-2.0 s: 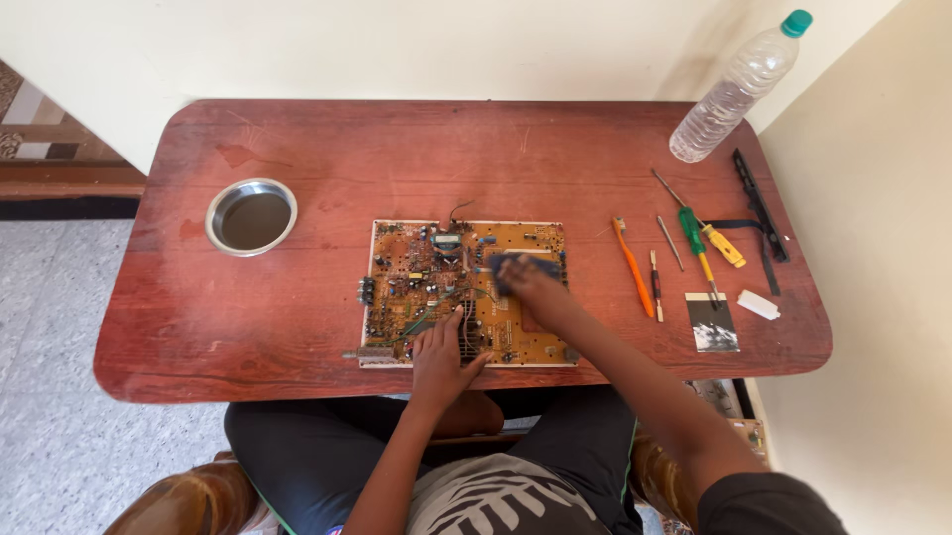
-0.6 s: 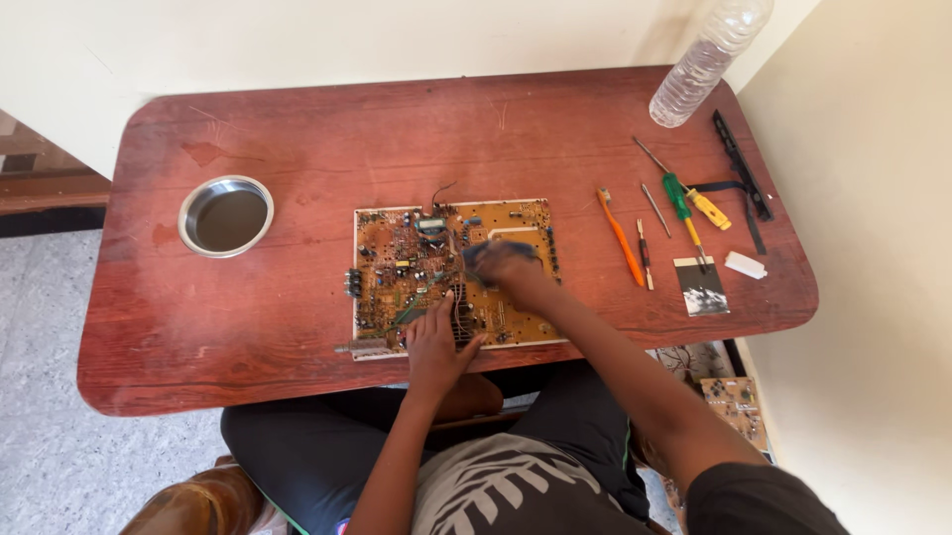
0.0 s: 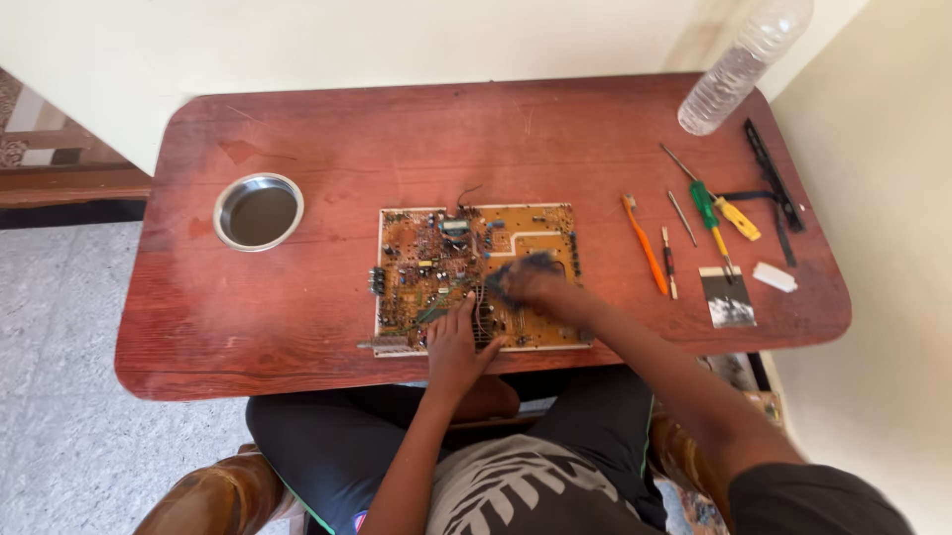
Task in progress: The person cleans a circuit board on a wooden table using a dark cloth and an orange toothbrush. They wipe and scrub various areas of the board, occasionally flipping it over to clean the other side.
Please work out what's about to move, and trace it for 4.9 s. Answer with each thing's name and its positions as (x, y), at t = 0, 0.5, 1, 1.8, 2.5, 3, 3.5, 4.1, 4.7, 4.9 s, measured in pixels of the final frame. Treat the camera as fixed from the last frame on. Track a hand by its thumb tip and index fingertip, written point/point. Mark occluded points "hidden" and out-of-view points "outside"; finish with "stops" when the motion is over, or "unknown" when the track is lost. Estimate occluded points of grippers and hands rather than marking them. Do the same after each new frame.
dark blue cloth: (521, 276) (525, 295) (555, 319) (542, 316) (543, 319) (543, 316) (553, 313) (543, 301) (540, 306) (550, 304)
left hand: (502, 338)/(466, 293) (505, 337)/(467, 294) (502, 332)/(464, 293) (503, 336)/(470, 291) (418, 337)/(396, 325) (416, 346)/(399, 342) (417, 348)/(401, 341) stops
right hand: (530, 287)/(505, 262) (523, 320)/(509, 297) (553, 357)/(546, 324) (540, 349)/(537, 316) (543, 366)/(533, 327) (548, 349)/(533, 315) (549, 341)/(543, 315) (545, 331)/(540, 312) (550, 332)/(541, 311) (555, 330)/(543, 309)

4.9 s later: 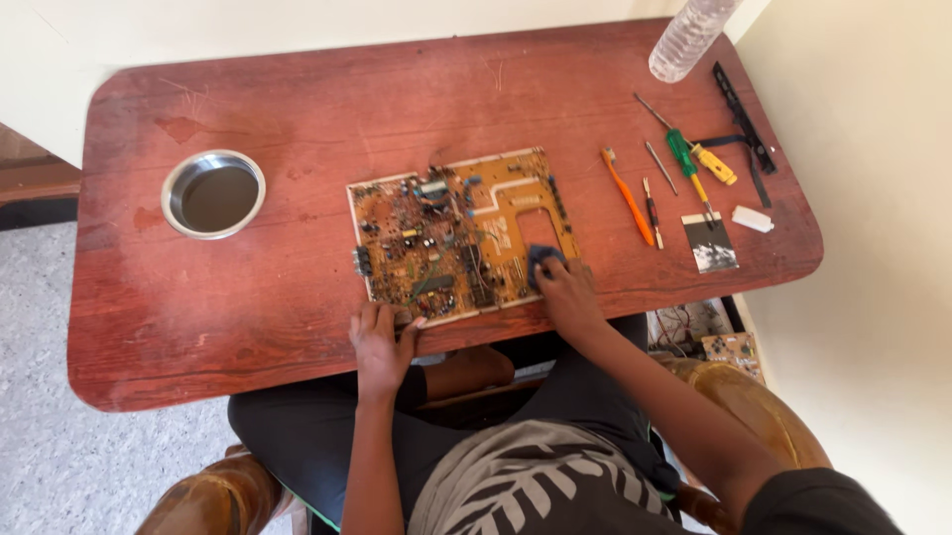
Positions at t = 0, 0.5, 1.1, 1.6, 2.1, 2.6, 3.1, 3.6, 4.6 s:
dark blue cloth: (544, 263) (505, 273) (490, 270) (432, 254) (376, 319) (381, 316) (422, 313) (570, 241) (573, 258)
left hand: (420, 318)/(402, 312) (415, 316)/(397, 310) (409, 320)/(390, 299) (414, 319)/(354, 289) (399, 326)/(331, 296) (398, 324)/(336, 293) (401, 320)/(345, 286) (483, 252)/(463, 218) (474, 251)/(463, 219)
right hand: (552, 289)/(538, 269) (516, 291)/(505, 282) (492, 291)/(487, 281) (454, 279)/(442, 247) (398, 329)/(389, 312) (405, 319)/(391, 317) (435, 329)/(424, 300) (557, 256)/(565, 244) (561, 265)/(555, 257)

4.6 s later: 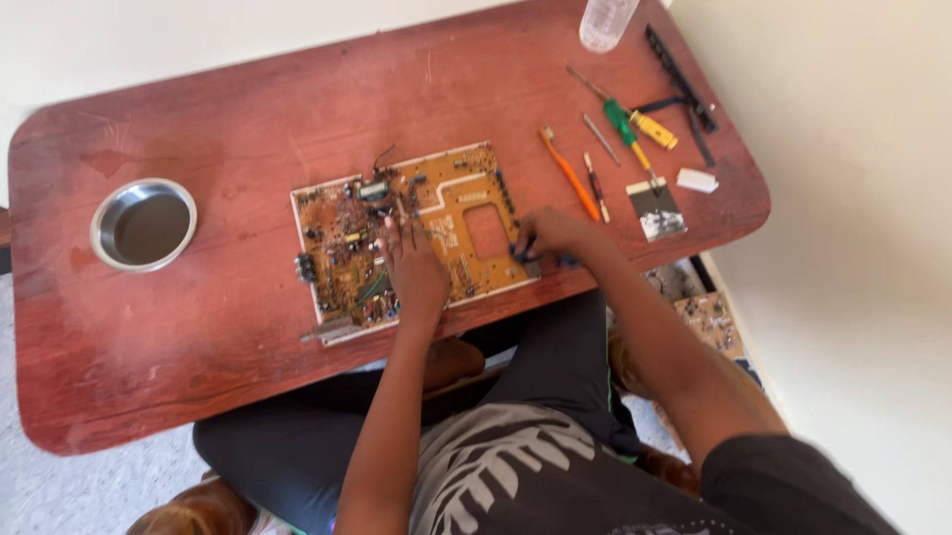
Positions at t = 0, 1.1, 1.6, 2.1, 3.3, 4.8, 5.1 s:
circuit board: (411, 241) (416, 243) (416, 236) (422, 243) (408, 256) (386, 256) (386, 256)
dark blue cloth: (533, 253) (558, 274) (539, 262) (549, 267) (558, 309) (438, 360) (448, 338)
left hand: (429, 261)/(413, 230) (445, 281)/(406, 273) (446, 277)/(408, 269) (448, 279)/(420, 281) (348, 278)/(358, 248) (413, 342)/(411, 334) (388, 343)/(411, 348)
right hand: (522, 261)/(515, 254) (554, 286)/(553, 276) (540, 287)/(532, 273) (558, 275)/(549, 262) (562, 297)/(558, 282) (444, 339)/(436, 332) (458, 348)/(455, 337)

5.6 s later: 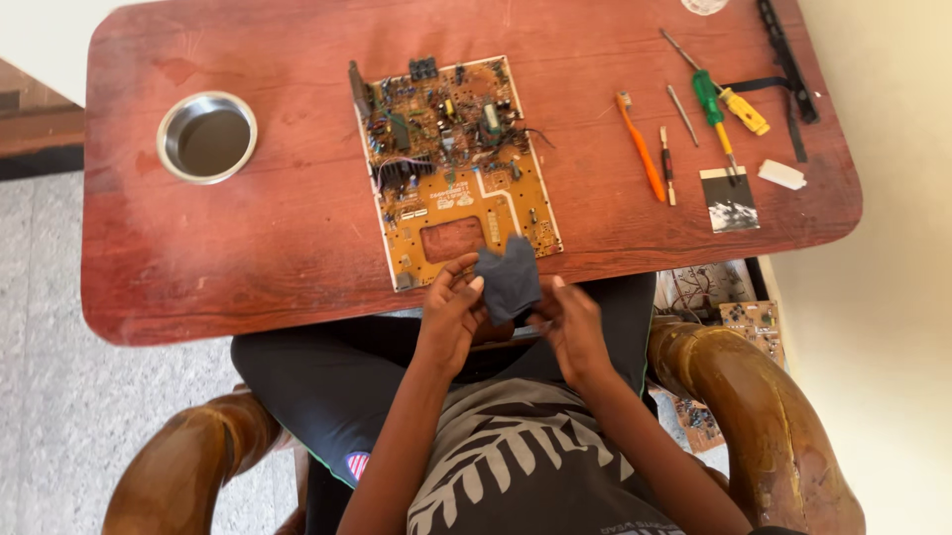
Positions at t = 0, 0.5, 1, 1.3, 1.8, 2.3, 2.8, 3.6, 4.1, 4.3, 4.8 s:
dark blue cloth: (509, 281) (515, 300) (445, 278) (444, 275) (441, 261) (443, 265) (444, 262) (596, 193) stops
orange toothbrush: (643, 149) (643, 149) (643, 149) (643, 149) (643, 149) (643, 149) (643, 149) (654, 130) (469, 309) (448, 305) (447, 314)
left hand: (480, 282)/(476, 257) (477, 323)/(451, 282) (423, 294)/(414, 274) (425, 293)/(416, 272) (420, 288)/(422, 272) (419, 287)/(417, 275) (423, 287)/(420, 270) (419, 279)/(416, 260) (389, 286)/(396, 240) (389, 286)/(400, 238) (393, 296)/(400, 240)
right hand: (556, 274)/(536, 281) (526, 292)/(518, 285) (444, 299)/(439, 268) (456, 302)/(444, 271) (468, 291)/(451, 257) (457, 301)/(433, 271) (453, 291)/(437, 266) (658, 157)/(671, 146) (493, 336)/(478, 295) (471, 358)/(460, 318) (456, 378)/(453, 327)

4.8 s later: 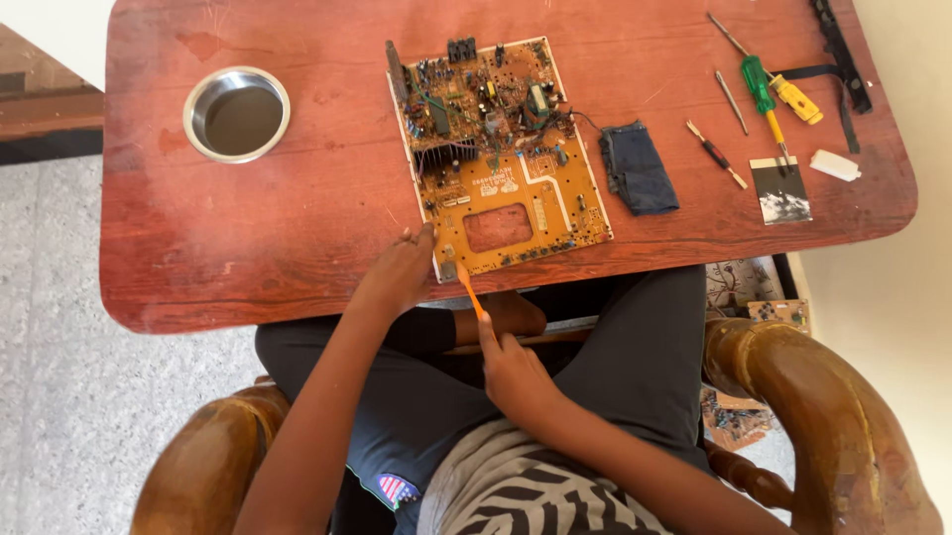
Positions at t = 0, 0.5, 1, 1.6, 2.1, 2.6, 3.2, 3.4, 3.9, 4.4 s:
orange toothbrush: (474, 299) (476, 299) (473, 299) (472, 292) (456, 297) (457, 297) (467, 274) (483, 274) (539, 264) (687, 115)
left hand: (419, 282)/(425, 223) (426, 277)/(424, 232) (433, 281)/(425, 229) (429, 271)/(427, 227) (432, 270)/(428, 238) (429, 256)/(433, 235) (426, 263)/(427, 241) (426, 261)/(428, 237) (429, 260)/(431, 232) (419, 247)/(425, 229)
right hand: (488, 363)/(483, 311) (489, 338)/(481, 300) (483, 357)/(479, 307) (480, 362)/(478, 308) (482, 367)/(469, 317) (479, 352)/(470, 308) (494, 337)/(488, 293) (501, 329)/(492, 288) (543, 295)/(546, 300) (694, 143)/(696, 126)

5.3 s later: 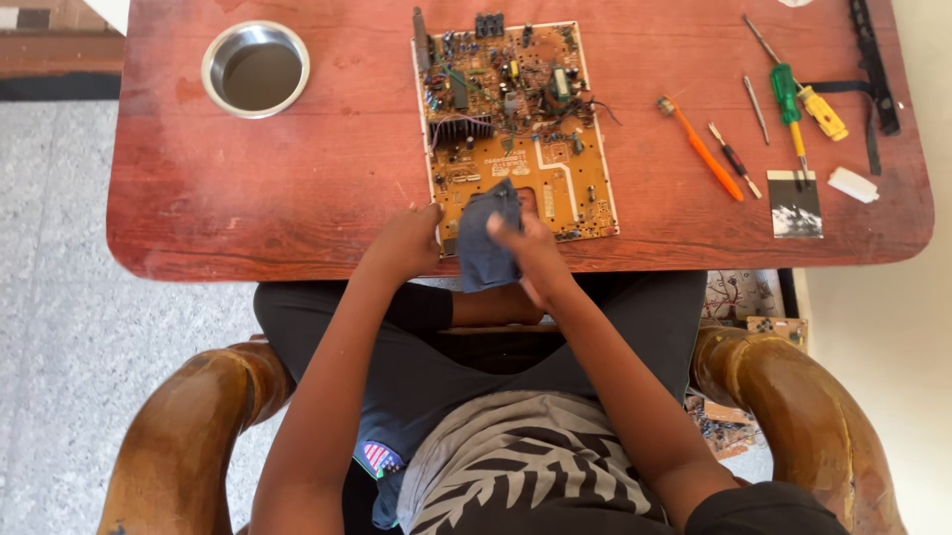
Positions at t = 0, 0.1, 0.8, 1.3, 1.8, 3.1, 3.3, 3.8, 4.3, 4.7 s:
dark blue cloth: (489, 236) (482, 243) (453, 249) (509, 204) (474, 240) (523, 245) (532, 242) (541, 235) (564, 229) (575, 213)
left hand: (428, 238)/(437, 219) (429, 239)/(436, 222) (439, 234)/(438, 223) (440, 229)/(440, 223) (436, 232)/(438, 229) (470, 274)/(455, 219) (487, 269)/(454, 220) (473, 245)/(463, 219) (472, 246)/(460, 222) (479, 242)/(460, 214)
right hand: (498, 223)/(489, 213) (486, 245)/(489, 229) (467, 278)/(461, 244) (513, 238)/(512, 207) (493, 276)/(477, 240) (535, 265)/(530, 234) (541, 262)/(534, 231) (564, 255)/(552, 219) (582, 258)/(566, 220) (565, 260)/(556, 222)

